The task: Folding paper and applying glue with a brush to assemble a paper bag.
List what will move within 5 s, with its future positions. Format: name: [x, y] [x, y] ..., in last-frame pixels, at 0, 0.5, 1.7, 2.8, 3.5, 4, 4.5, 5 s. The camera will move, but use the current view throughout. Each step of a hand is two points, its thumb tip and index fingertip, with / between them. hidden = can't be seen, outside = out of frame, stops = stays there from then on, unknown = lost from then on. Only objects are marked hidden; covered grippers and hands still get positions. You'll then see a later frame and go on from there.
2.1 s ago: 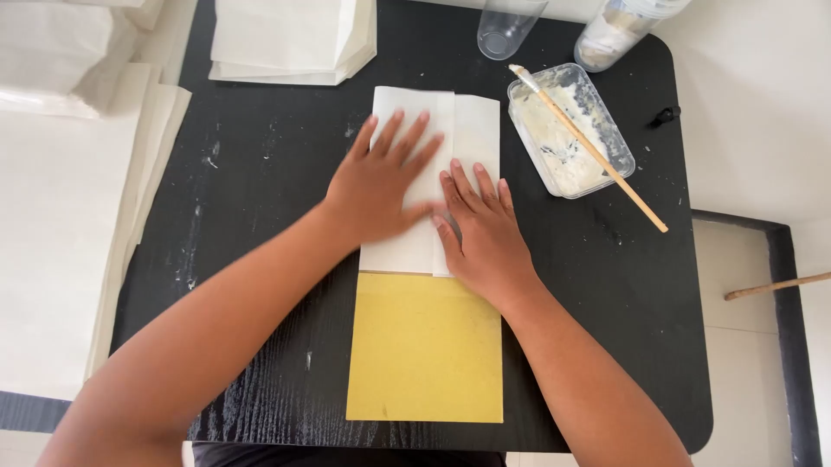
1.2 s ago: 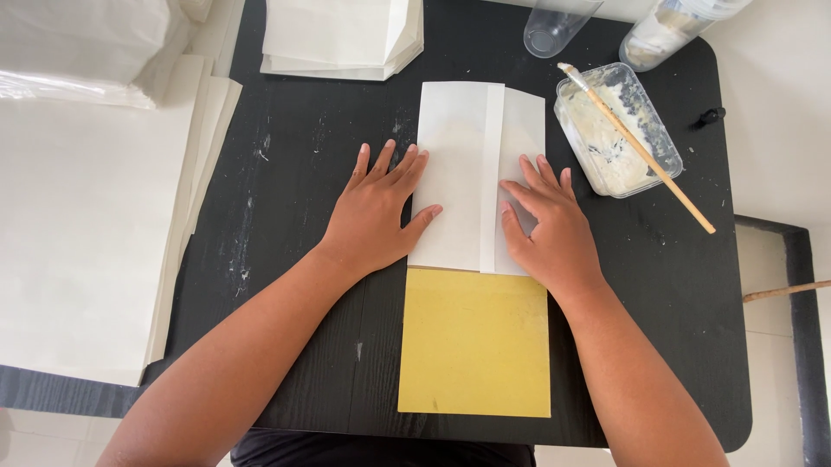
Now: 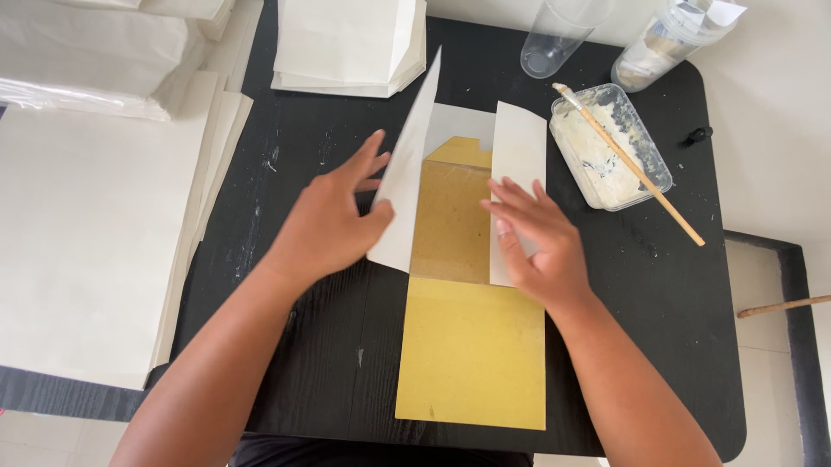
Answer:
long wooden glue brush: [628, 163] [628, 163] [628, 162] [766, 192] [755, 187] [772, 182] [766, 186] [743, 184]
left hand: [385, 212]/[380, 131] [372, 205]/[345, 141] [462, 278]/[468, 223] [461, 290]/[481, 246] [463, 288]/[466, 263] stops
right hand: [498, 223]/[482, 205] [496, 220]/[505, 183] [635, 185]/[644, 163] [714, 190]/[702, 178] [662, 168]/[650, 172] [685, 167]/[660, 172] [674, 168]/[658, 173] [651, 173]/[640, 175]

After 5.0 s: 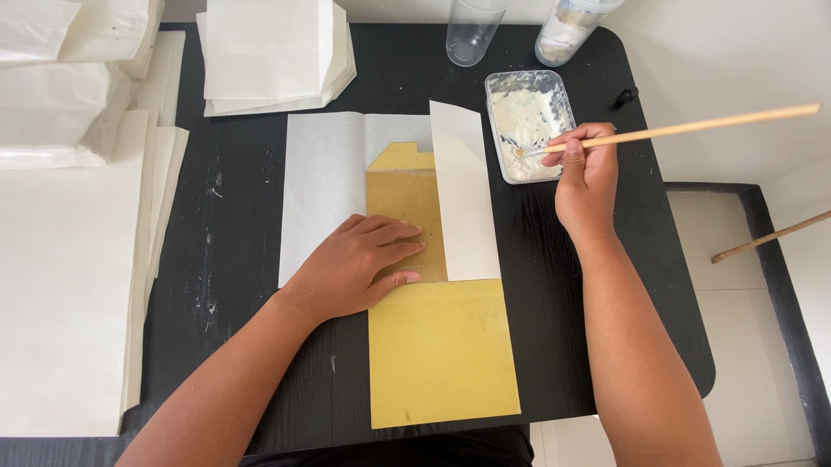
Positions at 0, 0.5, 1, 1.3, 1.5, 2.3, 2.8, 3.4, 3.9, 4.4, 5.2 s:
long wooden glue brush: [660, 132] [677, 125] [675, 113] [672, 118] [661, 98] [661, 108] [657, 126] [665, 130] [664, 122] [661, 141] [661, 126]
clear plastic tub of glue: [531, 126] [531, 128] [529, 132] [528, 132] [531, 133] [533, 132] [534, 130] [533, 126] [534, 126] [546, 119] [543, 126]
right hand: [579, 136]/[571, 139] [607, 129]/[600, 133] [608, 128]/[599, 130] [588, 134]/[573, 133] [583, 136]/[571, 136] [573, 138]/[563, 141] [565, 139]/[559, 148] [579, 132]/[571, 143] [580, 131]/[572, 142] [574, 134]/[561, 127] [570, 136]/[561, 142]

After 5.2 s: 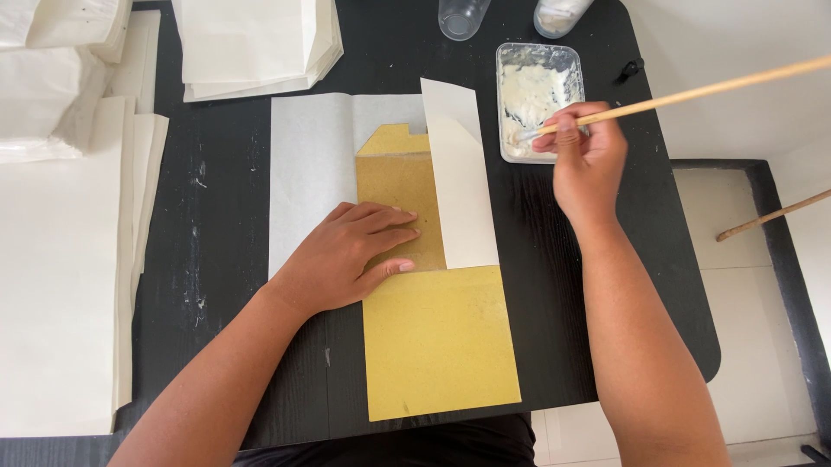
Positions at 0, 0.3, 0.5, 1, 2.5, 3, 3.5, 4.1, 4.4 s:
long wooden glue brush: [669, 99] [671, 106] [654, 107] [518, 125] [400, 193] [403, 210] [376, 164] [359, 169] [379, 157]
left hand: [417, 263]/[418, 238] [412, 270]/[418, 237] [408, 269]/[414, 231] [306, 201]/[312, 176] [284, 175]/[278, 153] stops
right hand: [571, 113]/[560, 119] [615, 104]/[596, 109] [622, 101]/[600, 106] [472, 151]/[463, 150] [303, 246]/[299, 227] [304, 254]/[292, 238] [301, 237]/[305, 225] [295, 240]/[308, 232] [299, 222]/[311, 216]

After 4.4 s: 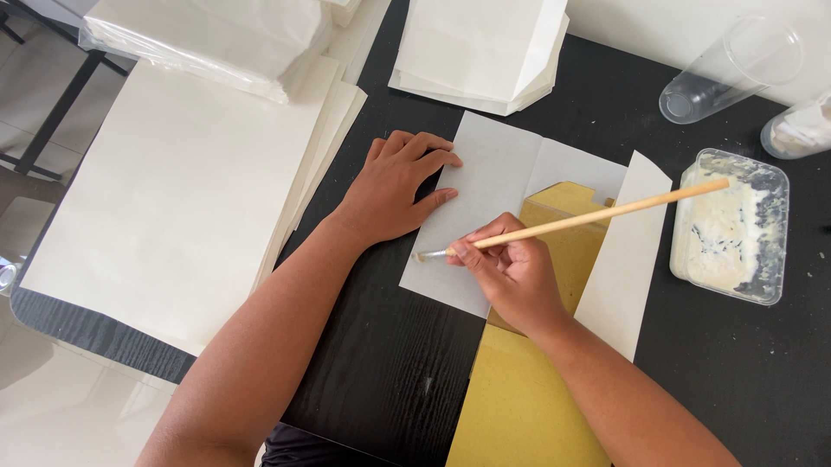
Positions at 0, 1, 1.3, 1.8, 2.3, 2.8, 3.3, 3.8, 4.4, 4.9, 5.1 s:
long wooden glue brush: [567, 222] [581, 258] [562, 270] [557, 279] [552, 253] [561, 199] [573, 206] [582, 275] [582, 281] [583, 288] [566, 291]
right hand: [456, 248]/[467, 245] [462, 248]/[467, 246] [450, 276]/[453, 277] [445, 289]/[450, 292] [444, 292]/[451, 293] [466, 226]/[477, 225] [466, 228]/[478, 226] [474, 246]/[480, 249] [473, 257]/[478, 259] [473, 259]/[476, 264] [456, 278]/[462, 280]

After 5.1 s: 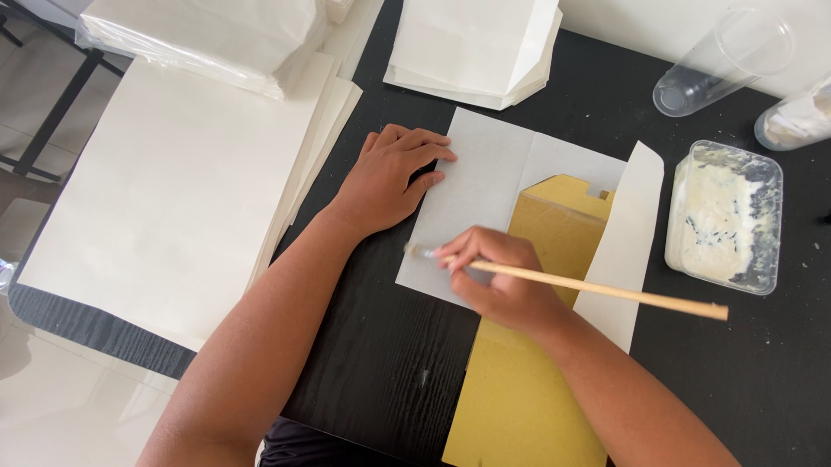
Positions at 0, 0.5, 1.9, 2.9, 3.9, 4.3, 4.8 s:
long wooden glue brush: [561, 280] [628, 252] outside outside outside outside outside
left hand: [441, 173]/[447, 161] [447, 174]/[453, 162] [544, 355]/[569, 319] stops
right hand: [452, 269]/[457, 271] [518, 230]/[530, 230] [768, 233]/[786, 230] [765, 237]/[776, 231] [761, 235]/[770, 242] [760, 235]/[766, 242] [788, 244]/[793, 237]

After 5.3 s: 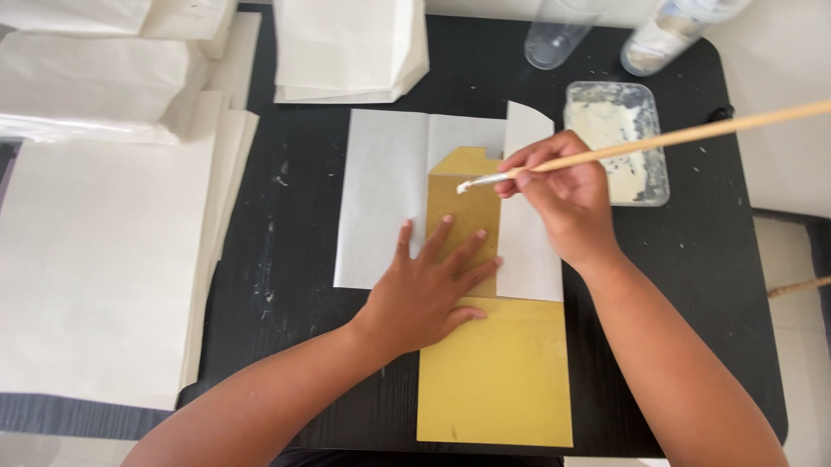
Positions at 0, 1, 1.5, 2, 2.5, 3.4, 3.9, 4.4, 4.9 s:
long wooden glue brush: [639, 145] [440, 101] [442, 109] [434, 108] [450, 78] [468, 77] [441, 88] [475, 98] [468, 91]
left hand: [487, 319]/[497, 262] [491, 319]/[468, 225] [492, 316]/[466, 223] [492, 317]/[465, 223] [492, 318]/[467, 224] [491, 318]/[467, 225] [492, 317]/[467, 224] [491, 313]/[462, 222] [474, 278]/[446, 197]
right hand: [518, 172]/[531, 167] [368, 184]/[373, 173] [364, 192]/[366, 182] [364, 197]/[364, 189] [365, 151]/[377, 150] [370, 141]/[385, 144] [359, 171]/[371, 171] [371, 124]/[380, 115] [387, 140]/[389, 131]

